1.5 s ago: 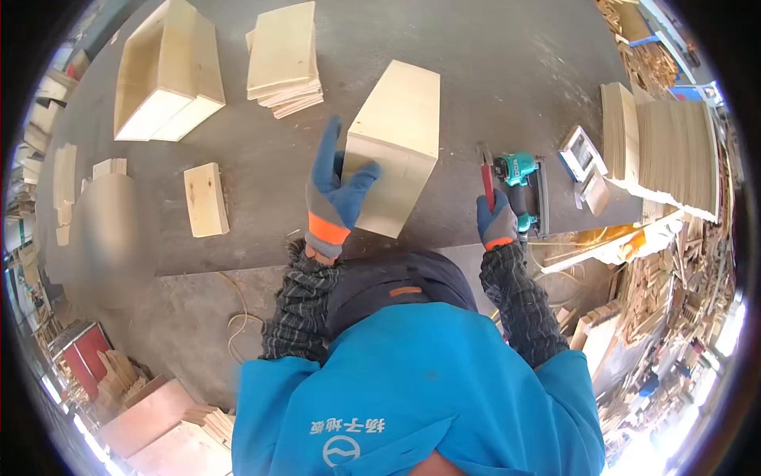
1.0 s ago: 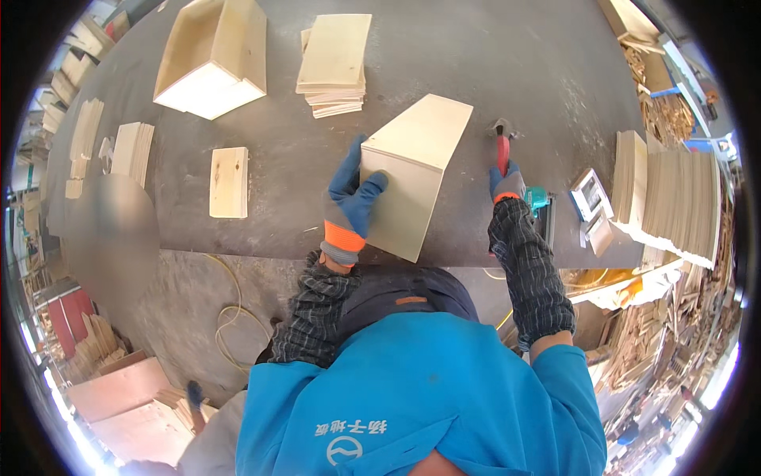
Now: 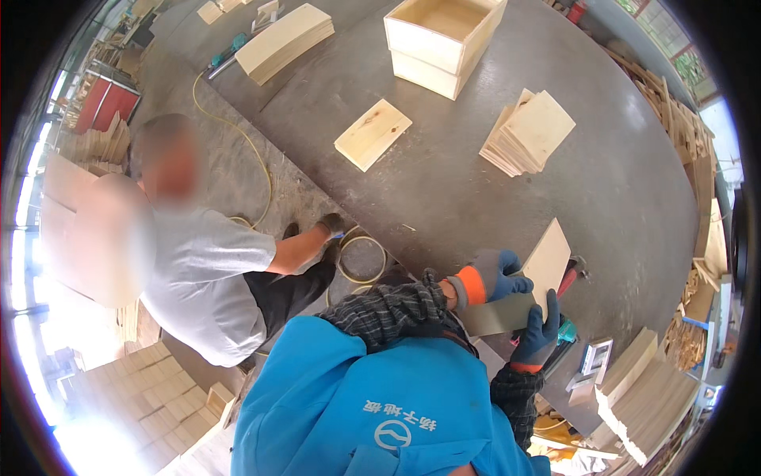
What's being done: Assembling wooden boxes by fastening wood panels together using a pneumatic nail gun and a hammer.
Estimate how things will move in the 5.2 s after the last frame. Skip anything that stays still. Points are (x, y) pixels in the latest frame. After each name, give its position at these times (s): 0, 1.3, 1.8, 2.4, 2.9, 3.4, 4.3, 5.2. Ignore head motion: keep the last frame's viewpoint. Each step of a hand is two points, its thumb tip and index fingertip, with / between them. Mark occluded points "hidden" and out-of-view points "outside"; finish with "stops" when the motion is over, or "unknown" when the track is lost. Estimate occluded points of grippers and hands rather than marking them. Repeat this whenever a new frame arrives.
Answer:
L-shaped plywood panel assembly: (537, 276) (528, 184) (523, 179) (526, 185) (538, 175) stops
teal pneumatic nail gun: (564, 339) (552, 342) (553, 338) (561, 343) (585, 360) (575, 330) (563, 321) (557, 317)
left hand: (527, 285)/(513, 275) (504, 222)/(502, 213) (502, 203)/(498, 195) (515, 191)/(512, 188) (525, 197)/(525, 192) stops
right hand: (543, 309)/(551, 293) (541, 360)/(560, 357) (532, 351)/(555, 348) (548, 347)/(568, 340) (585, 362)/(585, 358) (566, 338)/(568, 315) (555, 330)/(551, 313) (549, 325)/(542, 307)

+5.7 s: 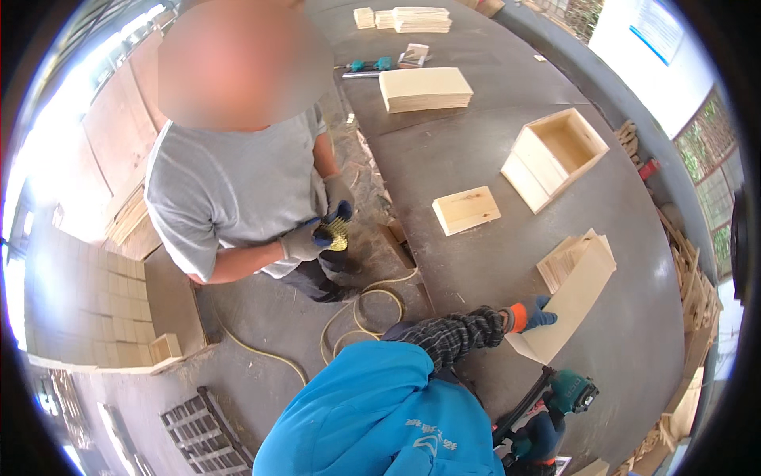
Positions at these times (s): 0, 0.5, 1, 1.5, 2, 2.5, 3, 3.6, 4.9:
teal pneumatic nail gun: (555, 407) (552, 403) (548, 388) (545, 383) (545, 384) (553, 395) (549, 393) (549, 393) (548, 442)
right hand: (544, 414)/(538, 403) (534, 421)/(536, 415) (533, 399)/(535, 384) (528, 393)/(528, 381) (530, 394)/(527, 384) (541, 402)/(540, 387) (537, 400)/(534, 387) (538, 400)/(535, 387) (544, 439)/(548, 429)

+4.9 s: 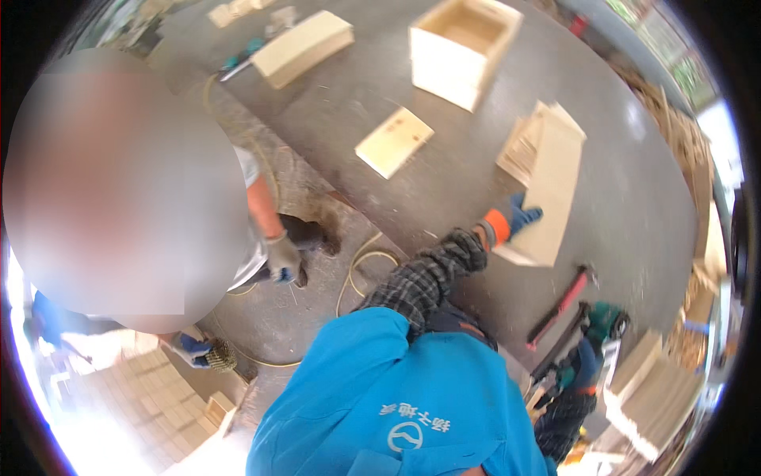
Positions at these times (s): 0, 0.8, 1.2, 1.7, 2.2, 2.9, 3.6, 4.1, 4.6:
L-shaped plywood panel assembly: (551, 188) (548, 191) (548, 191) (548, 191) (548, 191) (548, 191) (548, 191) (548, 204) (548, 202)
teal pneumatic nail gun: (589, 343) (626, 287) (636, 264) (627, 307) (605, 329) (600, 340) (587, 340) (569, 314) (567, 311)
left hand: (544, 211)/(539, 202) (562, 264)/(565, 221) (595, 320)/(608, 267) (573, 339)/(593, 296) (561, 352)/(579, 314) (594, 359)/(604, 349) (532, 203)/(525, 200) (541, 218)/(540, 221) (542, 223)/(542, 224)
right hand: (583, 341)/(584, 328) (628, 280)/(621, 273) (637, 260)/(633, 244) (627, 314)/(621, 290) (616, 351)/(619, 318) (601, 356)/(601, 343) (579, 348)/(577, 328) (560, 315)/(552, 307) (557, 309)/(551, 298)

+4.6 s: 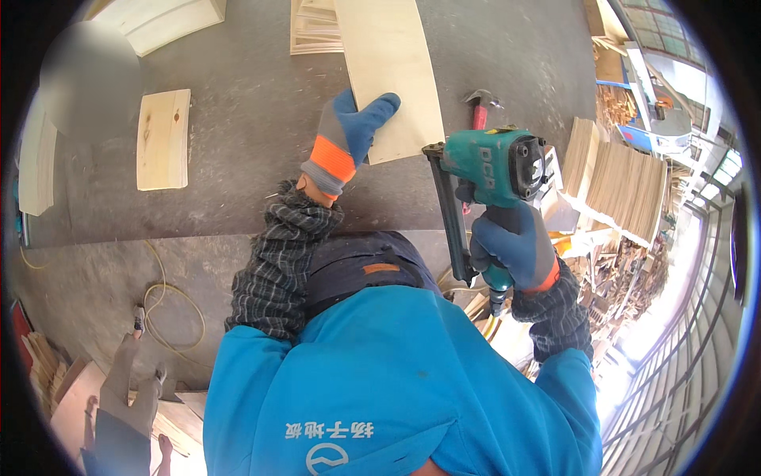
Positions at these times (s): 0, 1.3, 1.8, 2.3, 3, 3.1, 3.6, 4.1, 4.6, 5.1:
L-shaped plywood panel assembly: (390, 71) (393, 37) (388, 56) (388, 57) (483, 188) (493, 182) (520, 88) (469, 83) (468, 74) (471, 73)
teal pneumatic nail gun: (490, 190) (485, 165) (494, 184) (519, 158) (522, 170) stops
small wooden end panel: (163, 139) (163, 139) (163, 139) (163, 139) (163, 139) (163, 139) (163, 139) (163, 139) (163, 139) (169, 123)
left hand: (396, 97)/(396, 93) (406, 81)/(399, 71) (392, 95)/(389, 86) (379, 95)/(372, 84) (419, 195)/(416, 165) (433, 182)/(434, 149) (477, 176)/(474, 160) (420, 137)/(413, 125) (308, 129)/(263, 115) (192, 134)/(151, 114)
right hand: (482, 226)/(464, 201) (479, 186)/(465, 171) (493, 220)/(478, 202) (512, 170)/(521, 159) (565, 177)/(543, 158) (573, 184)/(555, 162) (516, 179)/(506, 158) (441, 202)/(430, 192) (488, 154)/(477, 144) (497, 155)/(485, 148)

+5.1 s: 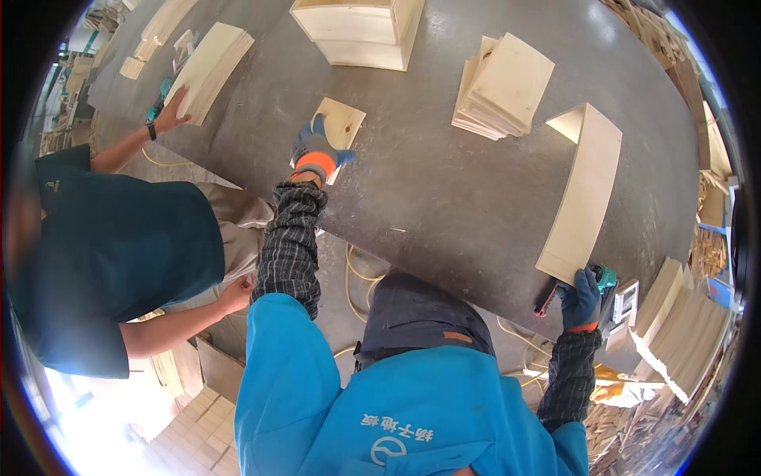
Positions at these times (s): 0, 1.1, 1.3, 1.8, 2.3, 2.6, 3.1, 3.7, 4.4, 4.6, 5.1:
L-shaped plywood panel assembly: (585, 190) (586, 186) (580, 192) (570, 189) (572, 188) (569, 199) (566, 206) stops
small wooden end panel: (335, 131) (508, 239) (516, 244) (519, 250) (538, 261) hidden hidden hidden hidden hidden hidden
left hand: (350, 150)/(322, 114) (490, 236)/(491, 223) (498, 236)/(500, 225) (504, 240)/(506, 227) (516, 241)/(518, 215) (513, 248)/(520, 228) (512, 250)/(520, 233) (507, 252)/(516, 239) (513, 258)/(519, 242) stops
right hand: (585, 272)/(578, 263) (589, 261)/(588, 243) (583, 259)/(583, 241) (563, 262)/(575, 240) (555, 270)/(570, 249) (553, 279)/(565, 258) (553, 282)/(563, 261) (549, 283)/(559, 264) (547, 285)/(558, 265) (577, 295)/(595, 280) (577, 298)/(600, 292)

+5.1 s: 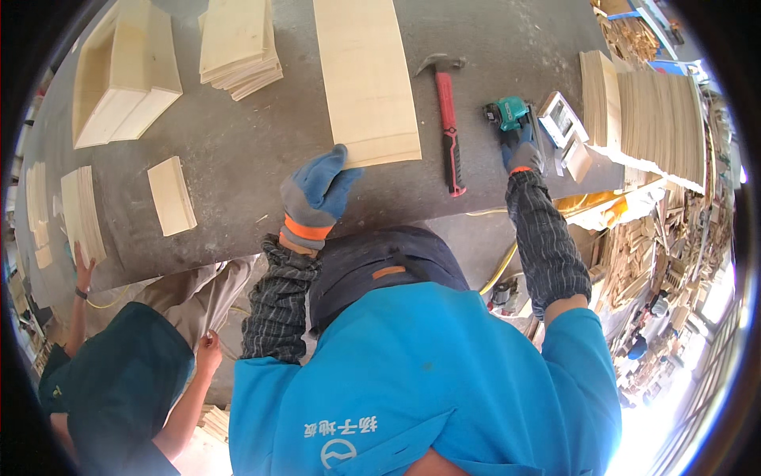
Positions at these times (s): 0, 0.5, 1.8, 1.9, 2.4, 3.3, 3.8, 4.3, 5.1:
teal pneumatic nail gun: (512, 123) (522, 195) (457, 201) (456, 201) (436, 200) (416, 203) (415, 202) (450, 200) (466, 198)
right hand: (504, 147)/(526, 127) (519, 229)/(516, 228) (460, 243)/(464, 233) (460, 242)/(463, 232) (450, 244)/(453, 241) (431, 245)/(437, 236) (432, 243)/(437, 226) (458, 238)/(459, 226) (477, 235)/(474, 214)

